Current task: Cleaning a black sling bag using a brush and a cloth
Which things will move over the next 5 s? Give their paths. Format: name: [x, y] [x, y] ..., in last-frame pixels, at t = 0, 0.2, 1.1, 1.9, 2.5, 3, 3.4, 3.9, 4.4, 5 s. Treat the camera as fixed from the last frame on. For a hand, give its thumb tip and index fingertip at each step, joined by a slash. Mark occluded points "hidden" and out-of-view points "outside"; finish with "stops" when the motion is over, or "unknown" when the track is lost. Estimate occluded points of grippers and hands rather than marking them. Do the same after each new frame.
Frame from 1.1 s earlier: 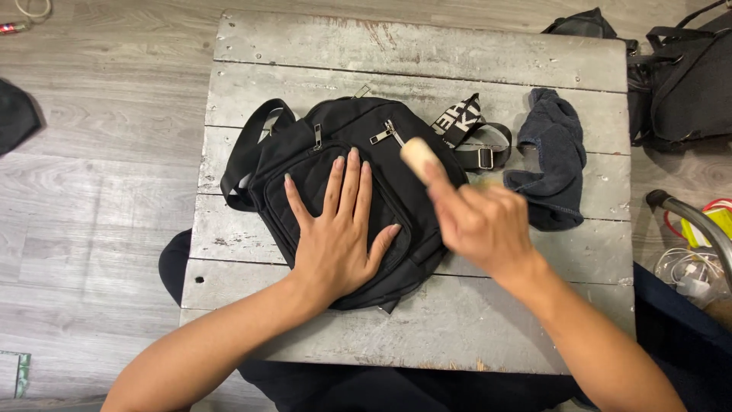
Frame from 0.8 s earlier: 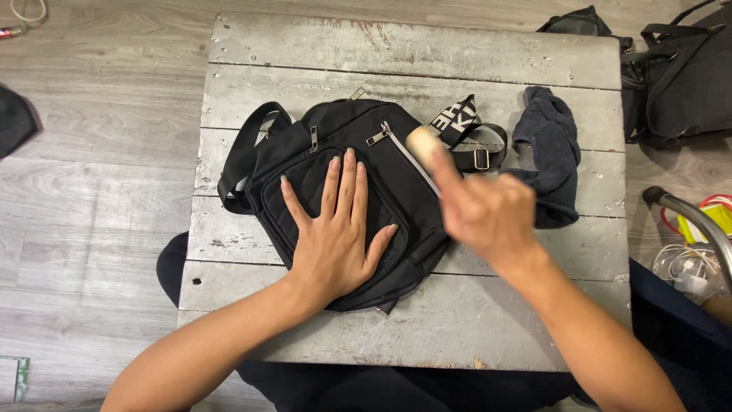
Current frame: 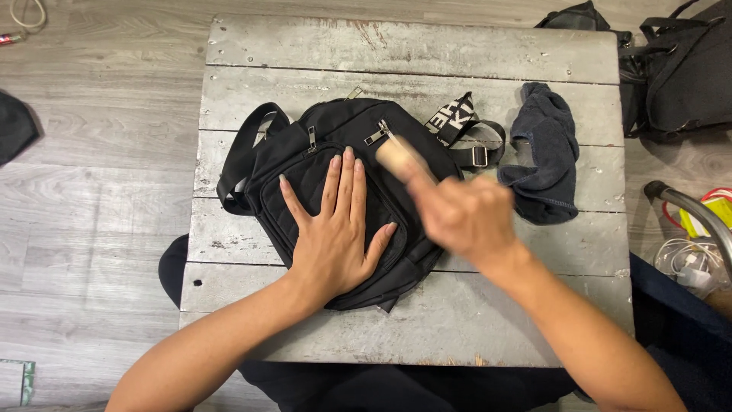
wooden-handled brush: [409, 169] [426, 172] [358, 194] [383, 252] [382, 255] [387, 251] [379, 204] [380, 191] [390, 206] [397, 210]
dark blue-grey cloth: [546, 154] [546, 154] [528, 142] [446, 229] [361, 150] [423, 147] [439, 253] [445, 250] [455, 254] [377, 306]
left hand: [395, 227]/[361, 164] [396, 221]/[382, 159] [355, 205]/[339, 206] [378, 253]/[357, 244] [377, 259]/[358, 246] [376, 255]/[364, 241] [388, 221]/[373, 221] [382, 209]/[383, 200] [386, 220]/[377, 212] [391, 223]/[370, 216]
right hand: [430, 179]/[412, 152] [440, 190]/[436, 168] [548, 106]/[559, 95] [445, 248]/[437, 233] [325, 150]/[324, 131] [419, 133]/[414, 113] [419, 258]/[412, 244] [424, 259]/[422, 245] [436, 255]/[431, 243] [360, 332]/[357, 336]

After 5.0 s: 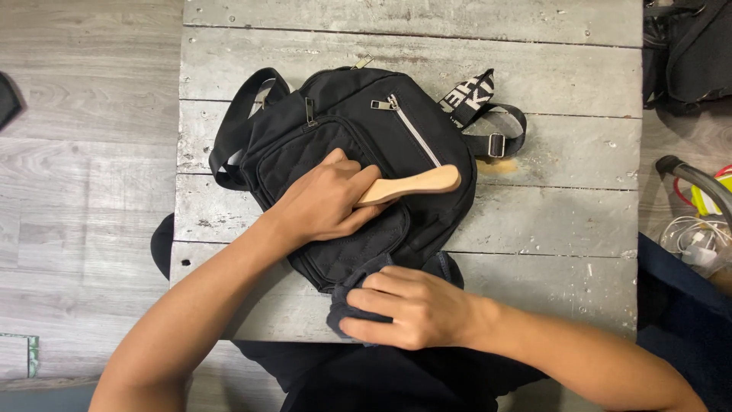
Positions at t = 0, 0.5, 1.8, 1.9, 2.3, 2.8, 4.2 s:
black sling bag: [355, 179] [355, 179] [355, 179] [355, 179] [355, 179] [358, 175] [357, 157]
wooden-handled brush: [393, 188] [397, 183] [391, 185] [386, 177] [403, 196] [541, 102] [547, 107]
dark blue-grey cloth: [368, 292] [387, 285] [543, 137] [623, 104] [580, 104] stops
left hand: [387, 202]/[365, 194] [389, 198]/[372, 186] [382, 197]/[364, 188] [380, 187]/[367, 174] [380, 185]/[378, 178] [429, 282]/[406, 190] [255, 142]/[263, 120]
right hand: [350, 318]/[348, 322] [383, 326]/[363, 303] [540, 105]/[564, 98] [624, 65]/[650, 72] [447, 233]/[469, 152] [529, 117]/[544, 136] [525, 128]/[529, 147]

